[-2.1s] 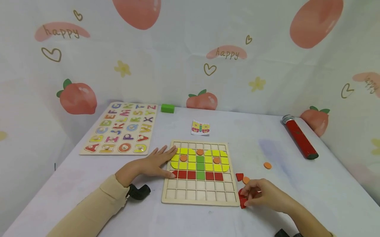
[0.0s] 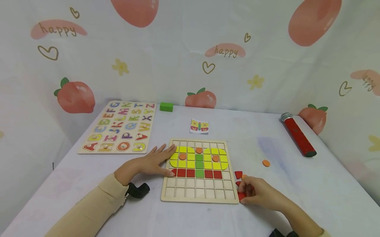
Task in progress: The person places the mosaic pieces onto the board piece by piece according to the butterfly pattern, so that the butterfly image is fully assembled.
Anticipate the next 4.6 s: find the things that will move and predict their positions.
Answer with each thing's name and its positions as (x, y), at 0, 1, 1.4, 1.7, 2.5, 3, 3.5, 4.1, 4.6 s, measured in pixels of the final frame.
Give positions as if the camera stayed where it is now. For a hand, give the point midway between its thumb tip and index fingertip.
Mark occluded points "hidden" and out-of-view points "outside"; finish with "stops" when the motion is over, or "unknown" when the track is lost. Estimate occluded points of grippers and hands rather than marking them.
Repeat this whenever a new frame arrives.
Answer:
red quarter-circle tile: (241, 196) (243, 196) (241, 189) (236, 178) (225, 173) stops
right hand: (238, 198) (238, 198) (235, 190) (231, 180) (221, 172) (222, 175) (224, 178) (238, 187) (237, 187)

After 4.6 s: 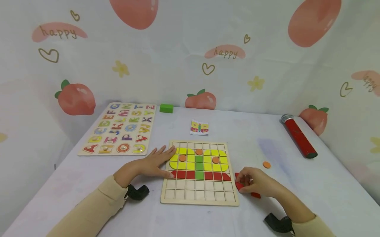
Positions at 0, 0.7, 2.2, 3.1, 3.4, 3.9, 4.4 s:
red quarter-circle tile: (239, 186) (234, 185) (227, 186) stops
orange round tile: (267, 165) (267, 165) (267, 165) (267, 165) (260, 163) (241, 166) (221, 178)
right hand: (237, 188) (231, 184) (256, 169) (266, 166) (260, 163) (240, 165) (221, 178)

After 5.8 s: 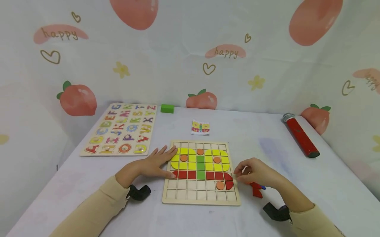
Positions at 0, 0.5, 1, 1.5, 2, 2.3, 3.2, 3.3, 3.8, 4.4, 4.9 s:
red quarter-circle tile: (255, 186) (255, 185) (255, 184) (252, 179) (234, 173) (220, 176) (211, 184) stops
right hand: (234, 179) (255, 186) (256, 187) (251, 180) (231, 174) (220, 175) (211, 185) (211, 185) (213, 184) (243, 179) (260, 186)

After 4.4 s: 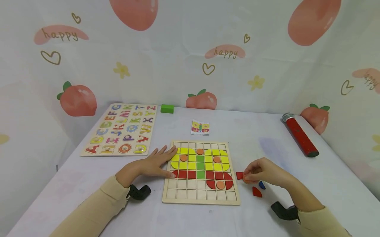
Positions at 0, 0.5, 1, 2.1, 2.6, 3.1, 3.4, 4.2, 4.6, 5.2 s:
blue semicircle tile: (262, 185) (262, 185) (262, 185) (229, 172) (204, 177) (201, 182) stops
right hand: (243, 179) (260, 185) (259, 186) (225, 172) (203, 178) (201, 183) (201, 185) (218, 179) (235, 174) (237, 177)

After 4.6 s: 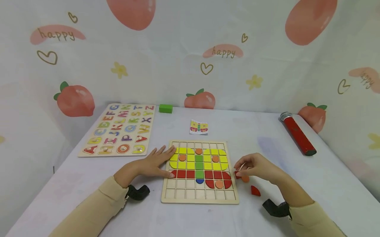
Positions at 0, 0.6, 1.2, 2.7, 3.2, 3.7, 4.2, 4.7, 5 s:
red quarter-circle tile: (238, 174) (238, 175) (237, 174) (197, 178) (190, 184) stops
right hand: (234, 173) (235, 176) (235, 176) (196, 176) (191, 182) (192, 183) (217, 178) (233, 178) (242, 180)

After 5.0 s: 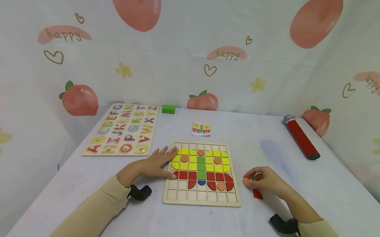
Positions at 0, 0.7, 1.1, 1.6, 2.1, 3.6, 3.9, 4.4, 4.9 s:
orange round tile: (246, 181) (240, 180) (225, 174) (201, 173) (184, 179) (182, 184) stops
right hand: (244, 183) (238, 180) (222, 174) (197, 173) (182, 179) (223, 174) (240, 178) (254, 195) (253, 196)

